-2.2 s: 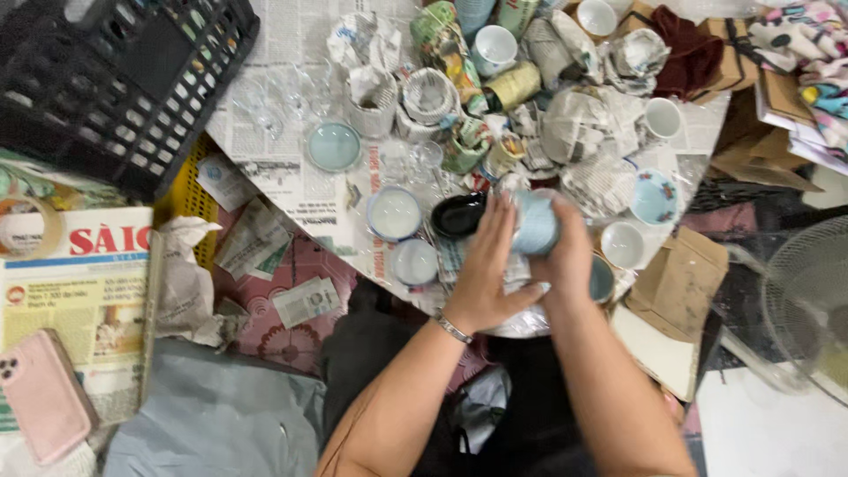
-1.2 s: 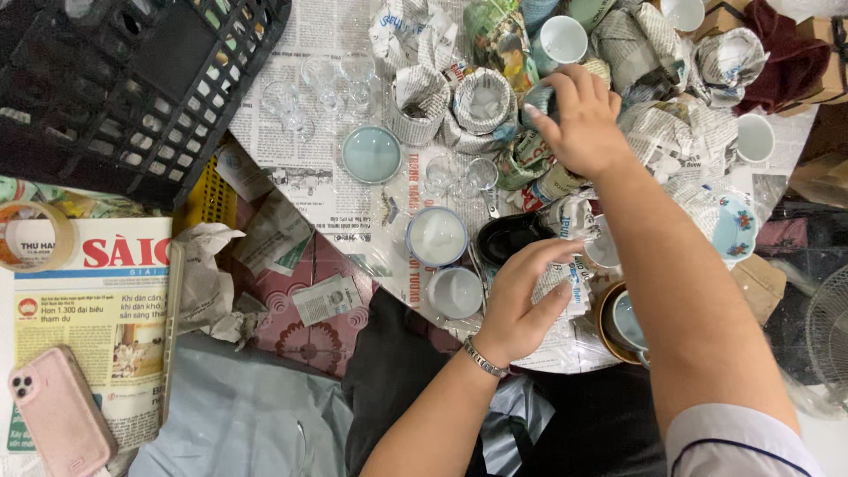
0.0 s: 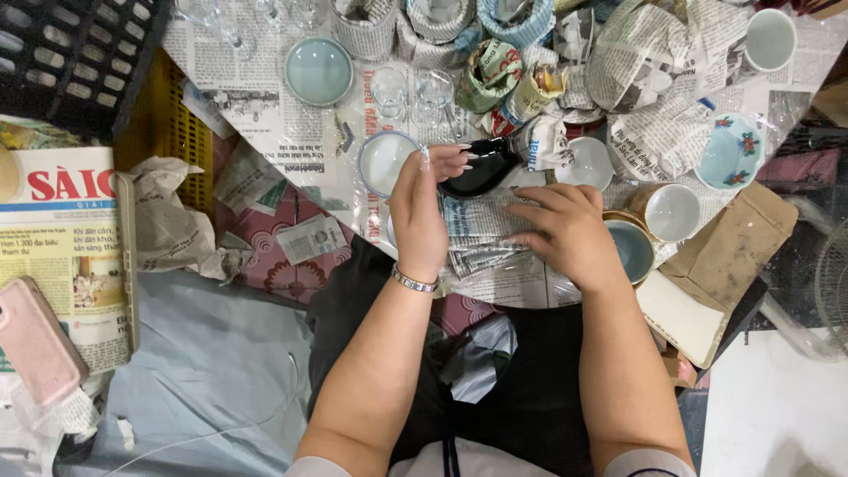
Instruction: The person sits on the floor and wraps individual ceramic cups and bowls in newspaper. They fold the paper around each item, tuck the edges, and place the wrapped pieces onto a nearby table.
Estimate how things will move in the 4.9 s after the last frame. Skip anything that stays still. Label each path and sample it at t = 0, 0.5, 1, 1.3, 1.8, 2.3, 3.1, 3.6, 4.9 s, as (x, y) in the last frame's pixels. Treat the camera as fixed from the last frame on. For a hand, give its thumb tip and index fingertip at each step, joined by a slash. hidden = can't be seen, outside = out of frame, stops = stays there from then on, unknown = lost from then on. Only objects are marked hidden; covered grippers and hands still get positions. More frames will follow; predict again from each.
newspaper sheet with blue panel: (482, 219) (482, 219) (495, 204) (501, 203) (582, 167) (510, 180) (576, 173) (577, 213) (560, 358)
left hand: (422, 159)/(455, 152) (440, 162)/(470, 156) (462, 162)/(481, 156) (475, 163)/(484, 154) (515, 206)/(508, 161) (512, 204)/(506, 191) (544, 218)/(509, 148) (558, 256)/(559, 202) (560, 409)/(569, 382)
right hand: (515, 242)/(510, 209) (516, 228)/(517, 213) (520, 231)/(515, 207) (531, 212)/(531, 203) (623, 176)/(620, 176) (526, 228)/(544, 188) (653, 185)/(638, 180) (656, 196)/(616, 187) (641, 362)/(632, 361)

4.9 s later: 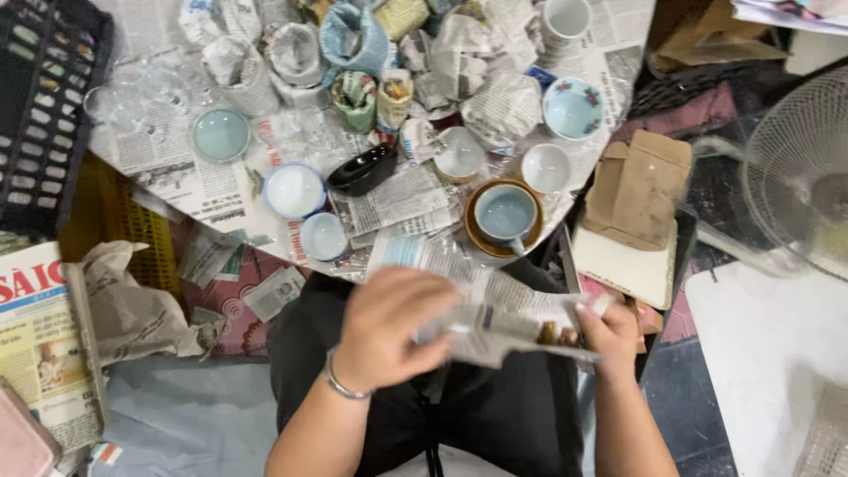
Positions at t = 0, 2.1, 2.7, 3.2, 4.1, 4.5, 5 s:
newspaper sheet with blue panel: (488, 307) (487, 291) (469, 279) (504, 314) (512, 332) (503, 321) (507, 328)
white cup with blue-green pattern: hidden outside (522, 275) (536, 372) (514, 364) stops
right hand: (585, 305)/(578, 307) outside (550, 298)/(548, 293) (549, 399)/(545, 396) (582, 400)/(616, 369) (600, 372)/(600, 358) (576, 404)/(574, 393)

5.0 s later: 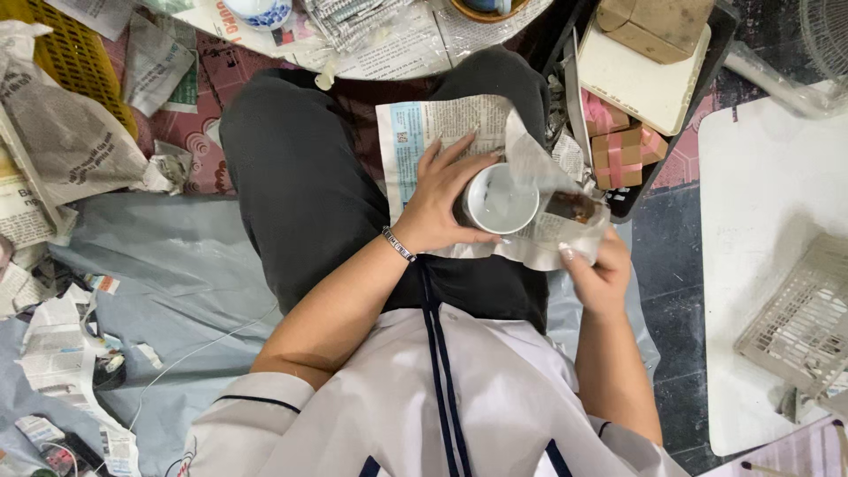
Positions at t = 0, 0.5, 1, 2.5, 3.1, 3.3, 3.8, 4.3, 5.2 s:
newspaper sheet with blue panel: (490, 156) (478, 147) (536, 179) (508, 207) (505, 176) (507, 175) (493, 150) (521, 170) (521, 153)
white cup with blue-green pattern: (500, 200) (497, 200) (515, 206) (497, 246) (498, 234) (501, 233) (518, 225) hidden hidden
left hand: (496, 243)/(493, 159) (496, 243)/(490, 158) (520, 238)/(502, 166) (497, 266)/(517, 199) (489, 272)/(515, 190) (496, 272)/(513, 195) (506, 278)/(527, 192) (514, 232)/(508, 171) (516, 254)/(537, 194)
right hand: (567, 251)/(566, 240) (533, 254)/(552, 216) (580, 207)/(575, 192) (548, 243)/(577, 241) (500, 286)/(497, 284) (515, 271)/(511, 270) (523, 248)/(553, 251) (501, 287)/(493, 279) (534, 214)/(537, 143)

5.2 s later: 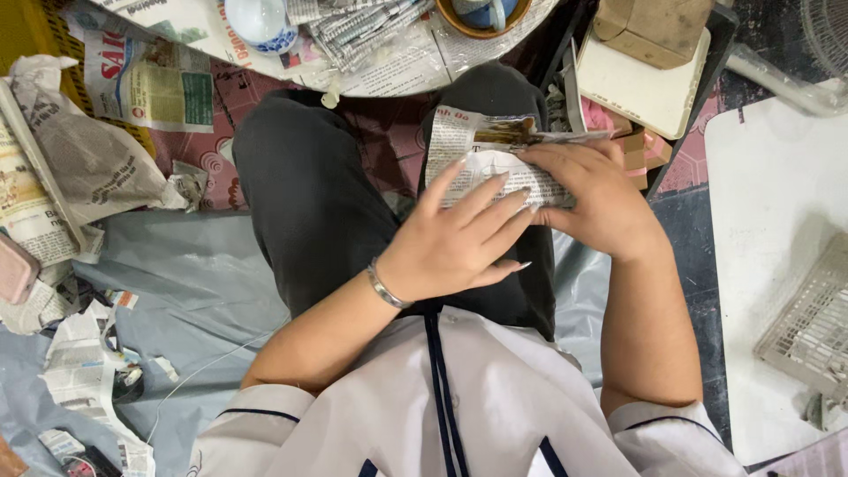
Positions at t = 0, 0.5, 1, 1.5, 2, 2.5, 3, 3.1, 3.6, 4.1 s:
newspaper sheet with blue panel: (510, 166) (517, 172) (506, 192) (498, 188) (489, 258) (478, 253) (463, 248) (463, 248) (432, 214) (447, 217)
left hand: (510, 264)/(526, 205) (507, 227)/(524, 161) (504, 215)/(482, 147) (495, 266)/(480, 185) (490, 323)/(470, 211) (477, 331)/(462, 225) (487, 295)/(460, 222) (483, 293)/(462, 223) (458, 257)/(418, 184) (458, 264)/(420, 187)
right hand: (528, 224)/(527, 154) (525, 238)/(544, 161) (504, 238)/(531, 167) (490, 244)/(525, 189) (487, 236)/(514, 196) (503, 344)/(523, 296) (481, 274)/(508, 260) (479, 270)/(523, 234) (497, 249)/(498, 176) (465, 265)/(482, 195)

